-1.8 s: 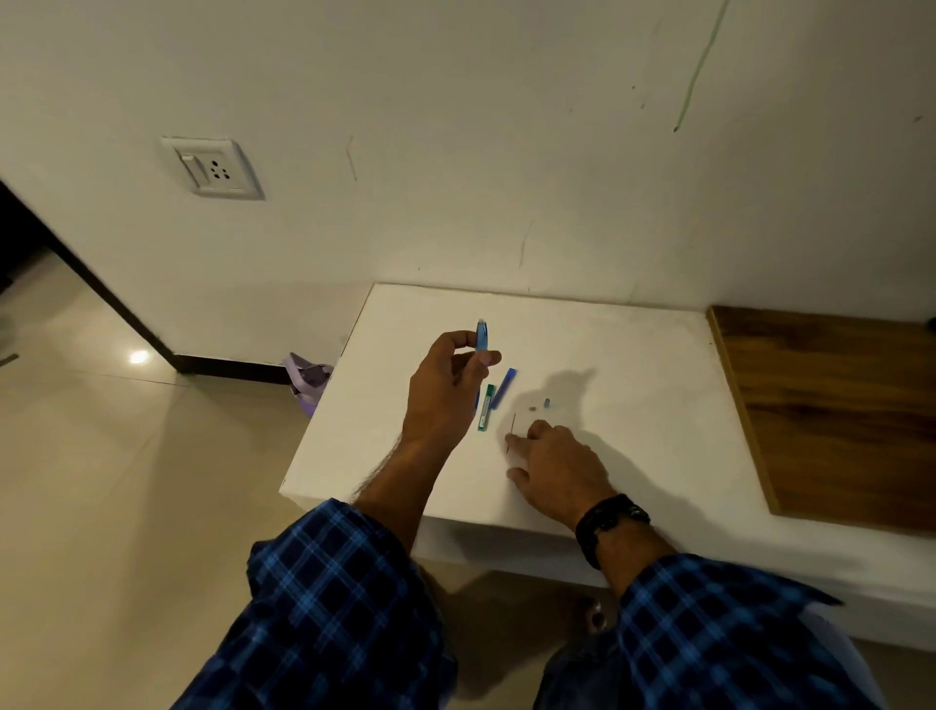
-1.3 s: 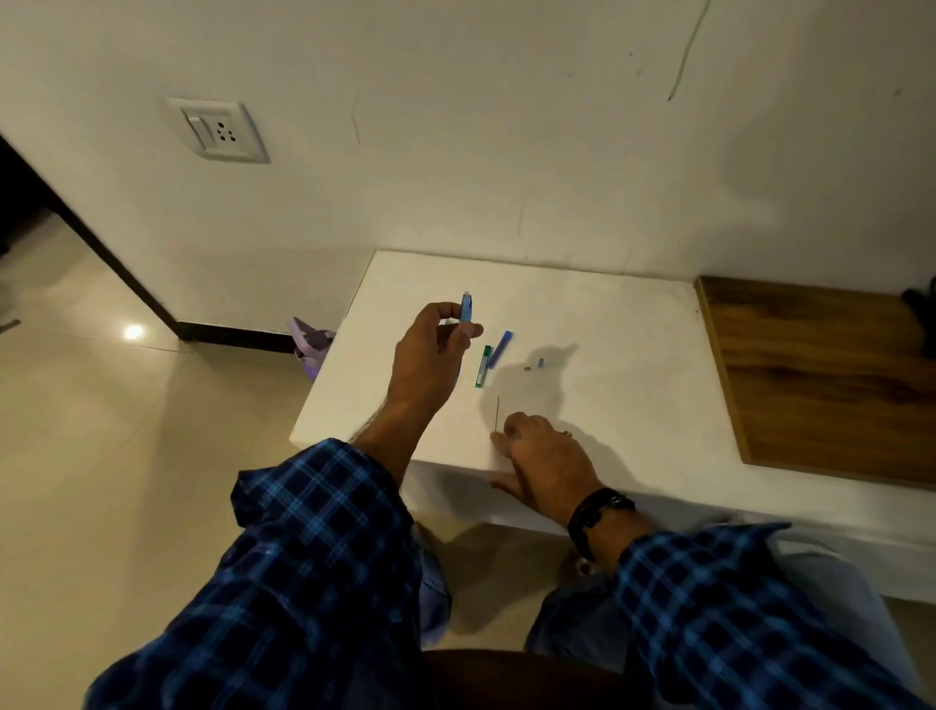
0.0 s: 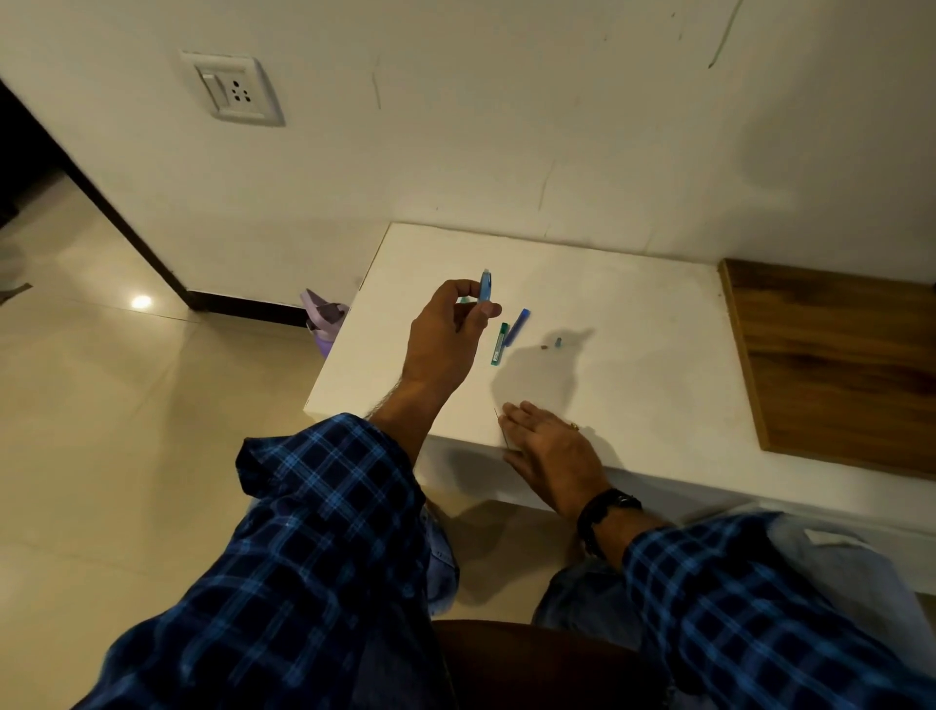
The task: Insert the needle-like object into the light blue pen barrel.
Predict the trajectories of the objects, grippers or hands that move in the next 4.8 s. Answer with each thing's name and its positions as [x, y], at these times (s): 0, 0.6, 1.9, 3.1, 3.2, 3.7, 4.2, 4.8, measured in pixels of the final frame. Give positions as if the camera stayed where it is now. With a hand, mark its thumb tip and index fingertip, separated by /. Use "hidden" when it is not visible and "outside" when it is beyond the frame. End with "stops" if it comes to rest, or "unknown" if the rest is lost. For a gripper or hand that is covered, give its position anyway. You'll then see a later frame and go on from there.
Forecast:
light blue mechanical pen: [484, 297] [482, 298] [482, 298] [480, 296] [481, 296] [499, 316] [502, 309] [510, 314]
thin needle-like lead: [500, 425] [490, 437] hidden hidden hidden [547, 274] [531, 292] [534, 296]
left hand: [485, 299]/[480, 291] [484, 301]/[479, 291] [483, 301]/[477, 292] [481, 299]/[476, 289] [483, 299]/[478, 290] [506, 316]/[501, 313] [504, 313]/[500, 308] [510, 317]/[509, 310]
right hand: [510, 466]/[507, 426] [516, 468]/[509, 442] [511, 449]/[514, 449] [497, 453]/[499, 450] [493, 441]/[499, 440] [573, 281]/[567, 273] [551, 286]/[547, 285] [553, 284]/[549, 285]

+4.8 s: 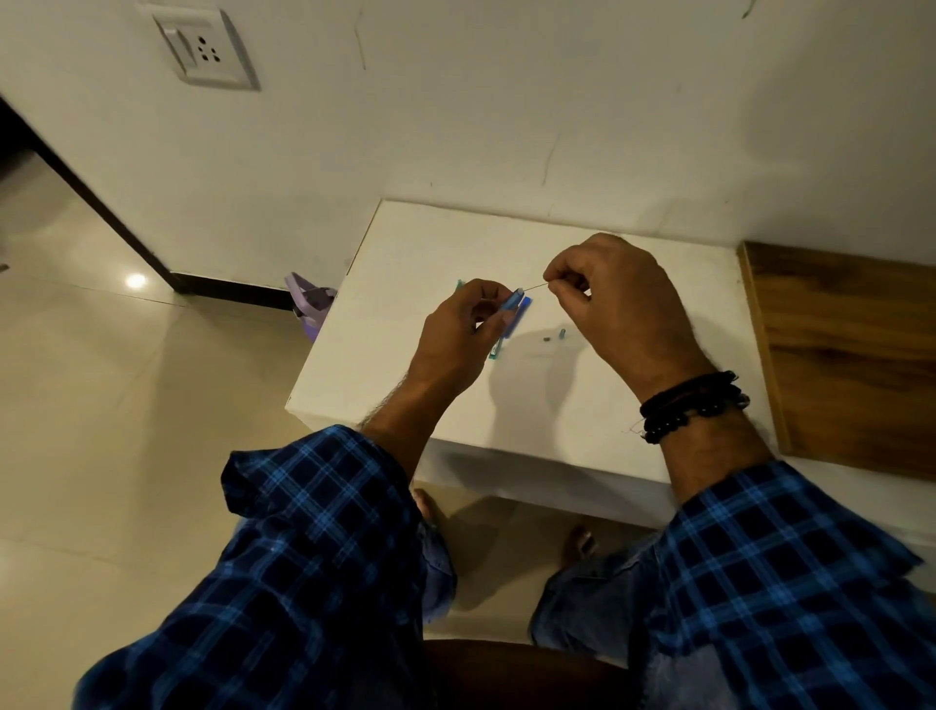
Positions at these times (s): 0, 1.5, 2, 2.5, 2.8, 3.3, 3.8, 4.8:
thin needle-like lead: [537, 285] [530, 285] [529, 266] [552, 262] [539, 258] [531, 262] [532, 265] hidden
left hand: [510, 308]/[509, 300] [519, 311]/[518, 304] [505, 304]/[503, 294] [509, 298]/[495, 255] [511, 301]/[496, 257] [516, 302]/[499, 273] [512, 306]/[504, 279] [524, 307]/[515, 283]
right hand: [558, 272]/[553, 273] [545, 273]/[532, 270] [559, 243]/[552, 244] [590, 240]/[581, 243] [580, 235]/[572, 237] [559, 237]/[553, 240] [560, 235]/[555, 240] [538, 261]/[536, 266]

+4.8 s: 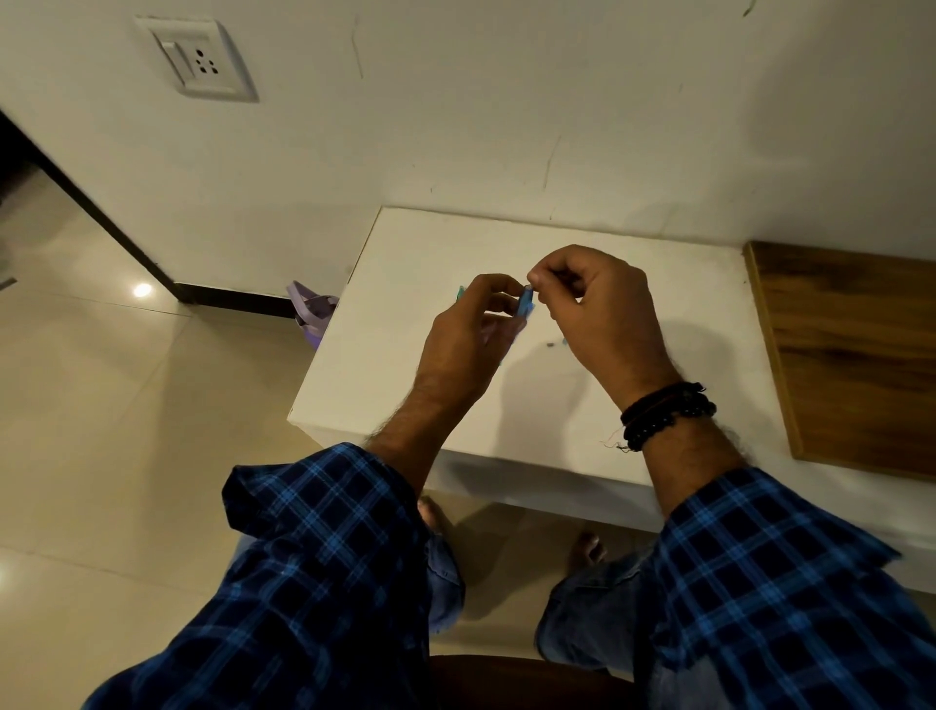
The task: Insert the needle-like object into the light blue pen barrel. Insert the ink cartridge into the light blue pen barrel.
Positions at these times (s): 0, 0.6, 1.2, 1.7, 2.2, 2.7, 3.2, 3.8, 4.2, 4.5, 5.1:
light blue mechanical pen: [522, 310] [520, 307] [510, 314] [489, 310] [492, 310] [491, 309] [502, 313] [517, 308] stops
tiny gray eraser plug: [550, 344] [550, 344] [550, 344] [550, 344] [550, 344] [547, 342] [550, 308] [556, 229] [553, 226] [553, 234] [544, 258]
left hand: [526, 314]/[516, 290] [525, 310]/[514, 288] [505, 304]/[501, 279] [489, 295]/[477, 275] [483, 288]/[473, 273] [488, 288]/[476, 274] [499, 302]/[491, 279] [515, 295]/[507, 273] [513, 293]/[505, 271] [514, 295]/[505, 273] [528, 297]/[519, 277]
right hand: [539, 267]/[537, 272] [553, 262]/[542, 261] [574, 304]/[565, 306] [580, 337]/[575, 320] [573, 340]/[571, 336] [560, 341]/[555, 342] [549, 319]/[545, 325] [563, 240]/[552, 219] [564, 237]/[549, 218] [561, 248]/[549, 233] [555, 253]/[548, 257]

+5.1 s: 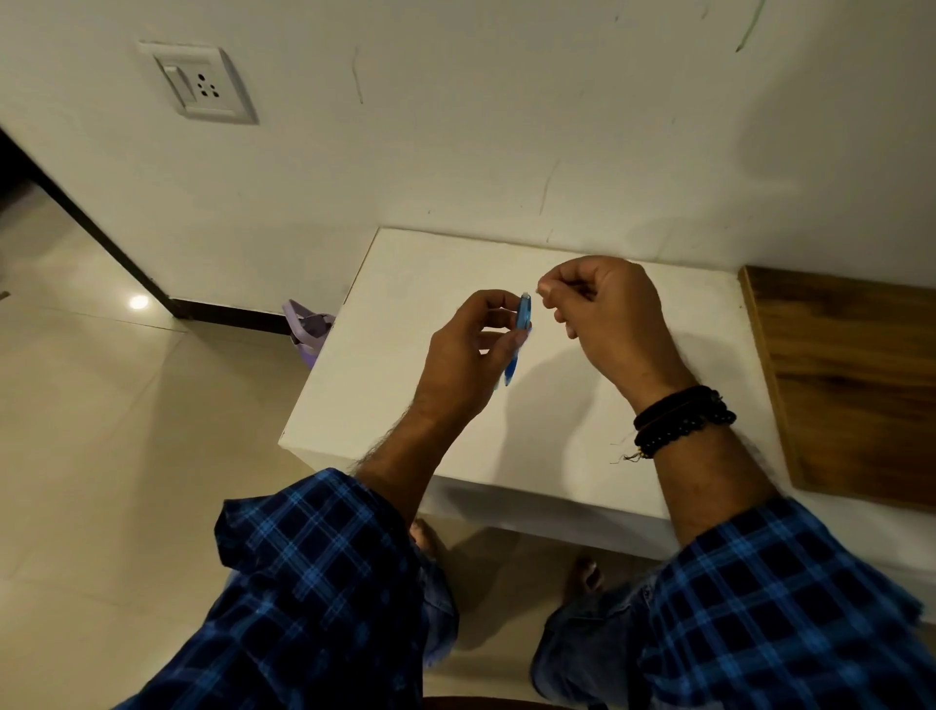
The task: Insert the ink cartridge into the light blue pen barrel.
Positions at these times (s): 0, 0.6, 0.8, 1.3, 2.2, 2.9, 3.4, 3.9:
tiny gray eraser plug: [540, 290] [532, 293] [533, 294] [532, 294] [530, 295] [523, 284] [519, 275] hidden
left hand: [524, 324]/[515, 304] [527, 326]/[520, 306] [529, 327]/[521, 306] [524, 330]/[524, 305] [522, 332]/[522, 309] [513, 326]/[516, 311] [514, 318]/[513, 285] [525, 321]/[528, 293]

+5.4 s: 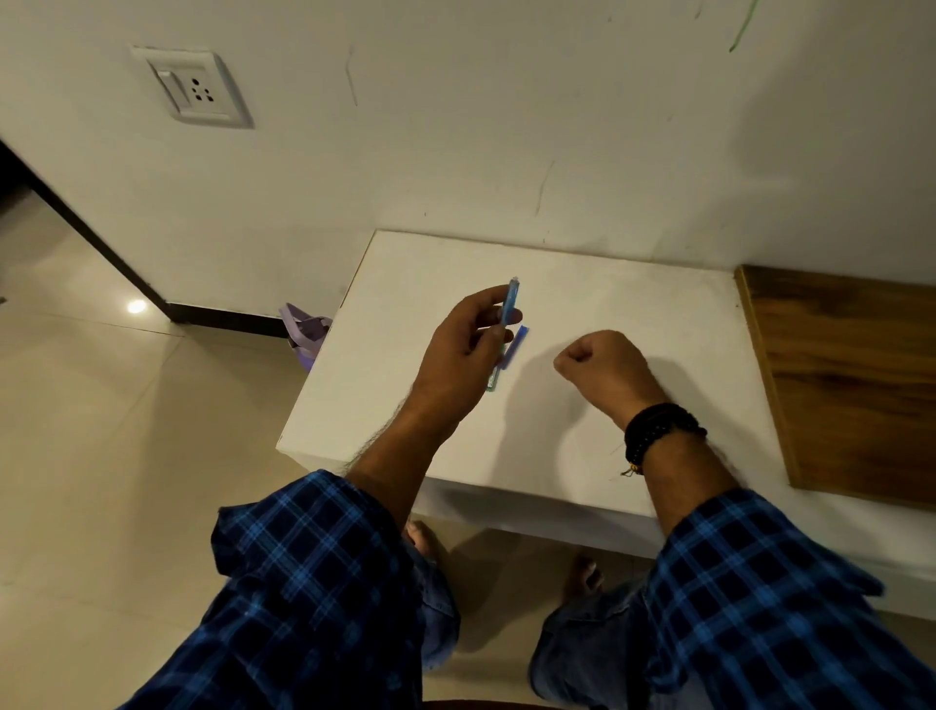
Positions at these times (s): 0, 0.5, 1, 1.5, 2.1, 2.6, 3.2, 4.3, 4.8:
light blue mechanical pen: [506, 312] [521, 323] [524, 325] [522, 326] [528, 328] [527, 327] [528, 325] [516, 312] [519, 316]
left hand: [493, 324]/[508, 290] [509, 331]/[520, 306] [512, 333]/[519, 308] [514, 335]/[517, 309] [519, 335]/[524, 307] [518, 332]/[523, 308] [518, 332]/[523, 307] [506, 321]/[513, 291] [512, 321]/[517, 296]
right hand: [561, 358]/[561, 371] [555, 269]/[547, 269] [546, 277]/[541, 279] [548, 278]/[542, 281] [559, 282]/[546, 287] [556, 287]/[548, 289] [551, 280]/[545, 280] [594, 307]/[580, 268] [552, 276]/[556, 263]

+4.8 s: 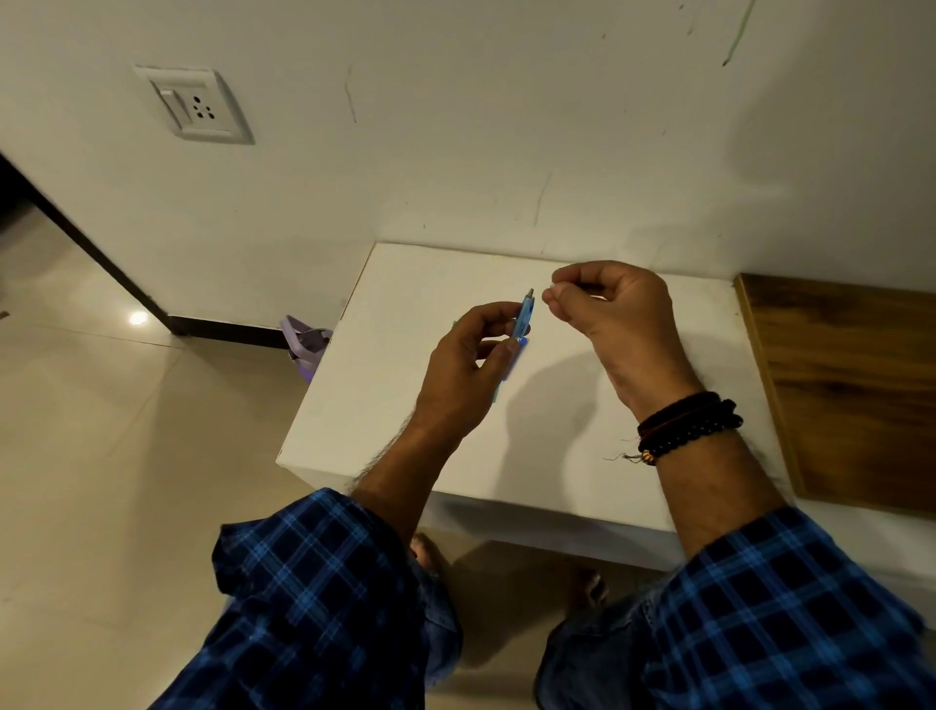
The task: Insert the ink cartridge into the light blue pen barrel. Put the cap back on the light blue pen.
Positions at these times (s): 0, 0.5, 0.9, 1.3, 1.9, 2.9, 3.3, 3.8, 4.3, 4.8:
light blue mechanical pen: [521, 328] [526, 334] [528, 335] [529, 338] [530, 338] [538, 340] [533, 343] [572, 335] [579, 339] [580, 340]
small translucent blue cap: hidden hidden [551, 299] [549, 303] [551, 306] [543, 288] [540, 281] [596, 280] [600, 283] [601, 286]
left hand: [514, 334]/[518, 308] [514, 342]/[522, 313] [515, 344]/[523, 317] [516, 345]/[525, 319] [519, 343]/[530, 318] [528, 350]/[534, 318] [535, 338]/[528, 312] [440, 314]/[449, 307] [406, 314]/[413, 308] [437, 317]/[448, 311]
right hand: [553, 288]/[557, 275] [557, 286]/[554, 281] [562, 283]/[553, 282] [561, 285]/[548, 288] [563, 293]/[557, 290] [555, 284]/[569, 311] [537, 313]/[541, 270] [583, 305]/[596, 269] [583, 315]/[599, 277] [588, 315]/[602, 279]

